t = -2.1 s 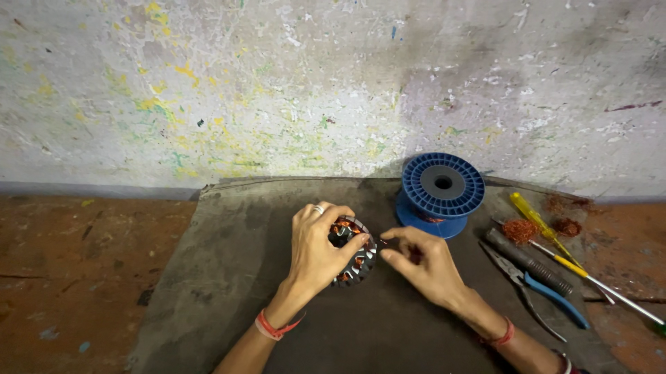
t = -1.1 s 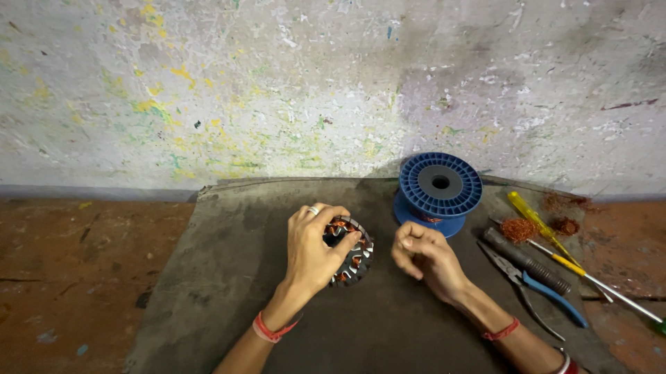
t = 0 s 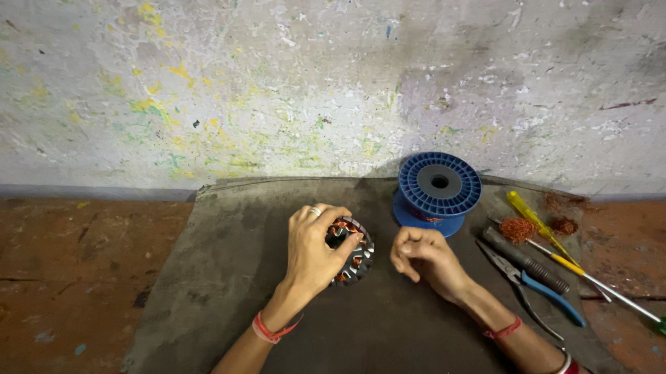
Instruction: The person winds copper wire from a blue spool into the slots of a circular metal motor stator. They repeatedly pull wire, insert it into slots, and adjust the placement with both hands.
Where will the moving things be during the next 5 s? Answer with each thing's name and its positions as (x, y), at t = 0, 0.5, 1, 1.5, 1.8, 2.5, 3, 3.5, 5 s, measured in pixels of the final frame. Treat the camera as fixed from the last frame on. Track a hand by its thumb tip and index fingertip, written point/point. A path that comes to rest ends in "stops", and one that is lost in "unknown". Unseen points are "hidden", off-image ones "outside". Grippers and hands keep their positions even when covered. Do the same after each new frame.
thin copper wire strand: (394, 246) (382, 236) (389, 232) (392, 237) (376, 247) (381, 248) (388, 249) (377, 245) (384, 242)
left hand: (358, 234)/(347, 216) (364, 246)/(351, 220) (369, 254)/(355, 224) (365, 250)/(350, 221) (366, 243)/(353, 220) (374, 251)/(365, 232) (358, 230)/(346, 217) (359, 231)/(347, 218) (369, 246)/(358, 230)
right hand: (401, 244)/(403, 256) (390, 242)/(387, 238) (397, 234)/(390, 233) (403, 231)/(399, 242) (384, 252)/(379, 243) (390, 246)/(383, 247) (397, 246)/(392, 251) (385, 251)/(380, 243) (390, 244)/(388, 234)

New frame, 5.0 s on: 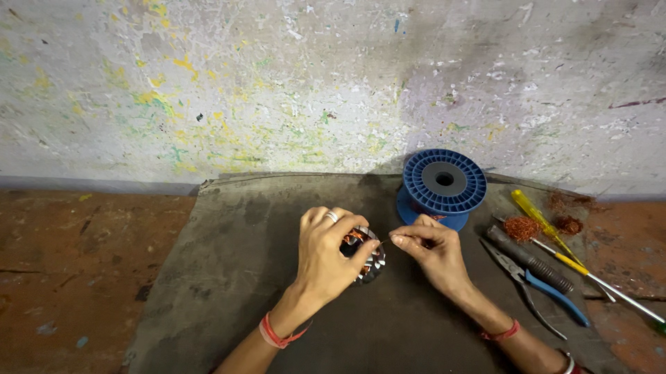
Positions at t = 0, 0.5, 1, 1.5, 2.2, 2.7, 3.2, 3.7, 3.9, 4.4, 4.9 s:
circular metal motor stator: (346, 250) (330, 241) stops
blue wire spool: (442, 191) (442, 191) (442, 191) (442, 191) (442, 191) (442, 191) (442, 191) (444, 192) (460, 192) (460, 191) (451, 193)
thin copper wire strand: (388, 239) (386, 240) (419, 243) (441, 280) (391, 282) (418, 273) (422, 286) (419, 300) (426, 314) (422, 306) (419, 300)
left hand: (374, 242)/(363, 226) (366, 235)/(366, 212) (382, 275)/(389, 254) (385, 329)/(392, 323) (381, 267)/(387, 253) (408, 269)/(424, 268) (422, 288)/(433, 309) (417, 302)/(412, 320) (423, 315)/(414, 331) (419, 309)/(407, 328) (416, 303)/(407, 321)
right hand: (394, 241)/(392, 231) (401, 245)/(394, 242) (446, 230)/(453, 242) (444, 224)/(447, 253) (389, 290)/(408, 283) outside/(396, 339) (443, 205)/(444, 190) (425, 207)/(423, 158) (464, 218)/(447, 163) (468, 218)/(453, 152) (461, 221)/(438, 156)

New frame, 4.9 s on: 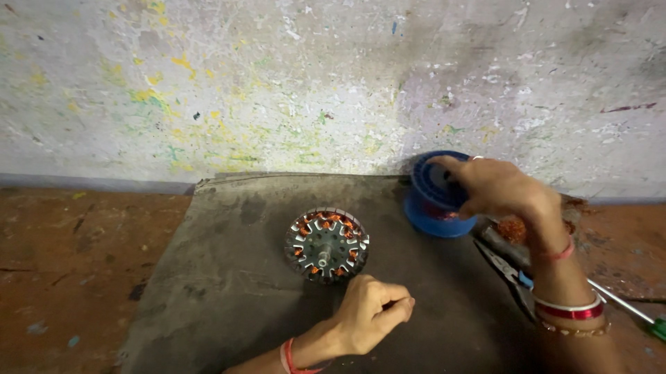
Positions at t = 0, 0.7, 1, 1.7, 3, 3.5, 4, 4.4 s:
left hand: (411, 302)/(401, 319) (409, 296)/(401, 315) (406, 293)/(398, 311) (408, 295)/(399, 312) (414, 308)/(397, 318) (414, 311)/(400, 321) (409, 302)/(395, 309) (408, 298)/(398, 301)
right hand: (455, 221)/(433, 157) (415, 211)/(436, 150) (448, 221)/(437, 163) (435, 218)/(433, 147) (416, 202)/(425, 146) (439, 235)/(426, 165) (466, 217)/(442, 153) (444, 224)/(429, 169)

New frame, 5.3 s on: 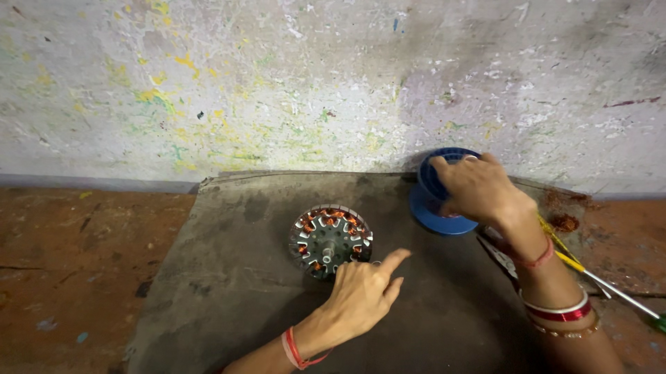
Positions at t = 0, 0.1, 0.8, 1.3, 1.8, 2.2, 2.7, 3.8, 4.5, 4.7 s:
thin copper wire strand: (409, 252) (410, 248) (399, 242) (376, 236) (375, 235) (380, 213) (381, 209) (367, 240) (382, 223) (387, 211)
left hand: (398, 280)/(403, 252) (395, 277)/(400, 248) (386, 269)/(388, 246) (371, 240)/(370, 229) (357, 225)/(352, 206) (351, 224)/(351, 211) (356, 229)/(361, 215) (354, 223)/(348, 197) (360, 229)/(351, 210) (357, 228)/(352, 211)
right hand: (444, 217)/(435, 161) (451, 214)/(438, 163) (473, 204)/(447, 171) (391, 212)/(381, 187) (383, 237)/(381, 235) (387, 208)/(382, 211) (390, 203)/(383, 210) (368, 247)/(377, 234) (391, 224)/(391, 220) (402, 209)/(404, 208)

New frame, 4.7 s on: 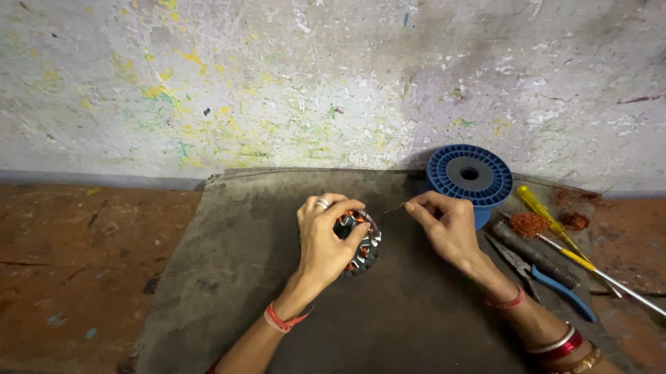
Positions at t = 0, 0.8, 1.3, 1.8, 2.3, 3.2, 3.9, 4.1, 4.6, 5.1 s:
blue wire spool: (465, 187) (465, 187) (465, 187) (465, 187) (465, 187) (465, 187) (462, 190) (459, 188) (449, 187) (449, 189)
thin copper wire strand: (395, 209) (415, 216) (384, 236) (386, 245) (389, 214) (428, 295) (427, 322) (426, 318) (418, 299) (416, 288)
left hand: (366, 226)/(361, 209) (378, 240)/(378, 232) (393, 274)/(384, 276) (370, 233)/(369, 228) (362, 220)/(359, 203) (421, 297)/(416, 292) (414, 328)/(403, 328) (409, 330)/(401, 327) (408, 311)/(397, 311) (411, 290)/(402, 290)
right hand: (411, 207)/(412, 206) (422, 211)/(424, 211) (391, 233)/(397, 243) (391, 251)/(391, 251) (405, 207)/(399, 212) (468, 175)/(462, 172) (435, 194)/(457, 154) (462, 217)/(444, 157) (458, 222)/(432, 158) (458, 221)/(447, 159)

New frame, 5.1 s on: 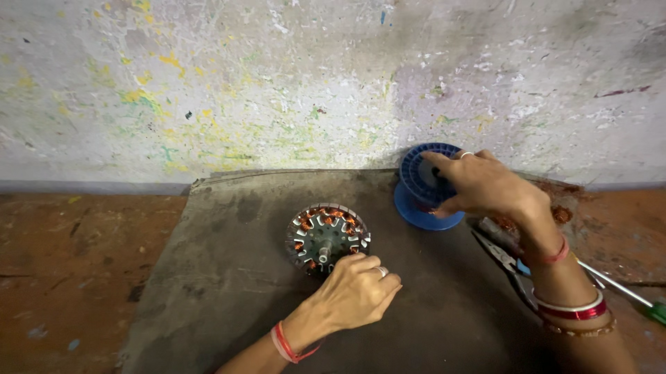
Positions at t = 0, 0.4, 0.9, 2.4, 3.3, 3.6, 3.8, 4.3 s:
blue wire spool: (433, 186) (433, 186) (430, 186) (417, 186) stops
thin copper wire strand: (402, 286) (400, 266) (403, 255) hidden (364, 221) (371, 228) (362, 238) (379, 206)
left hand: (396, 288)/(388, 288) (392, 274)/(394, 265) (383, 269)/(395, 254) (370, 262)/(387, 244) (357, 232)/(346, 207) (361, 239)/(348, 209) stops
right hand: (443, 218)/(430, 156) (456, 205)/(424, 151) (439, 220)/(422, 157) (407, 217)/(413, 150) (372, 219)/(368, 214) (380, 226)/(374, 223) (367, 240)/(366, 232) (386, 202)/(385, 200)

